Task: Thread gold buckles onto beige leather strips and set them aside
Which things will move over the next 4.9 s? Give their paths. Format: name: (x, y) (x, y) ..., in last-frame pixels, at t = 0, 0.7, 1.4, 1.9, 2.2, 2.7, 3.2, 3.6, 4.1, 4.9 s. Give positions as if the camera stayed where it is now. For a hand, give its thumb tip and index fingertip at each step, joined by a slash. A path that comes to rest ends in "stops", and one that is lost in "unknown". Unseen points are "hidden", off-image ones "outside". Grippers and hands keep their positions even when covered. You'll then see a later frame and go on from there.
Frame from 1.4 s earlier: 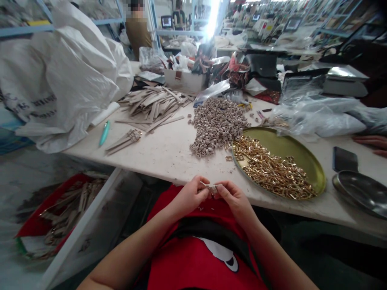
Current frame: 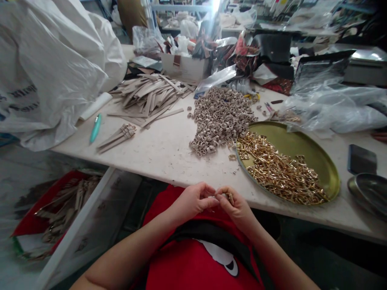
beige leather strip with gold buckle: (218, 196) (218, 222) (214, 206) (160, 153) (124, 141) stops
beige leather strip: (153, 118) (153, 118) (153, 118) (153, 118) (153, 118) (169, 123) (201, 203) (192, 207) (195, 167) (189, 203)
left hand: (220, 202)/(216, 196) (225, 235)/(217, 231) (213, 212)/(211, 218) (159, 155)/(159, 160) (145, 126)/(146, 124) (164, 127)/(165, 126) (208, 199)/(204, 197) (205, 194)/(201, 193) (192, 171)/(200, 164) (200, 194)/(203, 190)
right hand: (218, 195)/(218, 196) (224, 227)/(223, 228) (219, 205)/(214, 200) (207, 174)/(205, 165) (206, 176)/(203, 173) (207, 175)/(203, 173) (223, 169)/(222, 173) (232, 165)/(231, 161) (237, 159)/(236, 156) (218, 157)/(214, 147)

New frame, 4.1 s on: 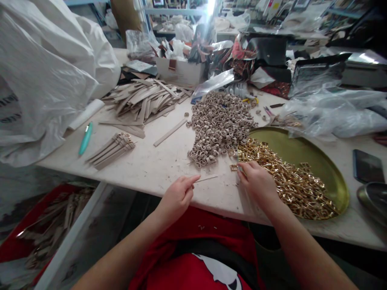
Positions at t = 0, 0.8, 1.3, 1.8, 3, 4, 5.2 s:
beige leather strip: (195, 182) (190, 226) (189, 220) (194, 220) (210, 224) (217, 226) (214, 203)
gold buckle: (234, 168) (234, 168) (234, 168) (234, 168) (234, 168) (234, 168) (231, 192)
small beige leather loop: hidden (215, 159) (217, 172) (218, 186) (225, 219) (219, 228) hidden
left hand: (192, 188)/(200, 179) (202, 218)/(205, 210) (198, 215)/(204, 205) (202, 215)/(209, 206) (212, 229)/(211, 236) (216, 237)/(212, 245) (213, 209)/(211, 215)
right hand: (240, 171)/(238, 167) (219, 168)/(215, 158) (220, 175)/(220, 174) (220, 186)/(214, 181) (225, 223)/(220, 216) (225, 229)/(220, 223) (235, 195)/(228, 186)

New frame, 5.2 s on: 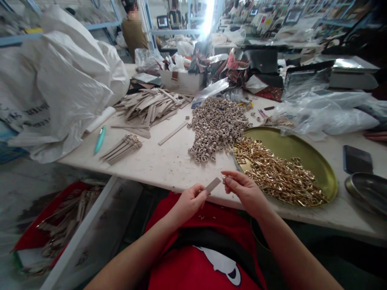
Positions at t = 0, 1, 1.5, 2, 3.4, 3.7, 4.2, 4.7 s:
beige leather strip: (209, 188) (213, 205) (213, 200) (208, 191) (212, 209) (212, 208) (209, 195) (211, 201)
gold buckle: (226, 181) (210, 204) (208, 198) (205, 191) (213, 208) (216, 208) (220, 190) (222, 198)
left hand: (208, 191)/(207, 198) (214, 205)/(211, 210) (212, 203)/(209, 207) (209, 192)/(203, 198) (211, 209)/(213, 202) (212, 206)/(207, 198) (214, 204)/(214, 194) (215, 204)/(213, 205)
right hand: (226, 180)/(221, 174) (216, 203)/(216, 203) (214, 201)/(215, 201) (211, 196)/(213, 199) (217, 204)/(217, 205) (218, 202)/(214, 202) (217, 192)/(223, 196) (215, 201)/(216, 203)

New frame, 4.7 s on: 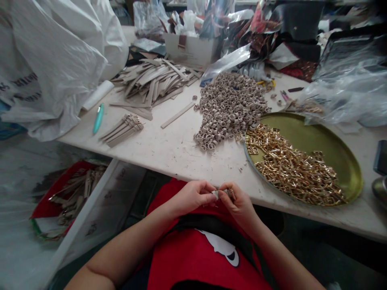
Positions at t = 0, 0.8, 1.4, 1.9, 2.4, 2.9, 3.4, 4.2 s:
beige leather strip: (216, 194) (222, 224) (217, 221) (209, 207) (121, 140) (125, 137) stops
beige leather strip: (178, 114) (178, 114) (178, 114) (178, 114) (178, 114) (176, 141) (194, 228) (198, 193)
gold buckle: (229, 193) (238, 220) (236, 218) (220, 210) (171, 157) (141, 126) stops
small beige leather loop: (215, 194) (221, 220) (217, 217) (209, 205) hidden hidden hidden hidden
small beige leather loop: hidden hidden hidden hidden hidden hidden (215, 150) (228, 169)
left hand: (219, 198)/(217, 197) (227, 223)/(220, 220) (226, 222)/(211, 231) (216, 213)/(211, 222) (151, 130)/(150, 125) (171, 143)/(167, 145) (208, 203)/(210, 189) (211, 177)/(216, 175)
right hand: (219, 193)/(220, 194) (225, 215)/(225, 216) (224, 213)/(219, 210) (213, 207)/(206, 198) (213, 175)/(211, 167) (213, 174)/(211, 167) (217, 154)/(212, 149) (227, 170)/(230, 171)

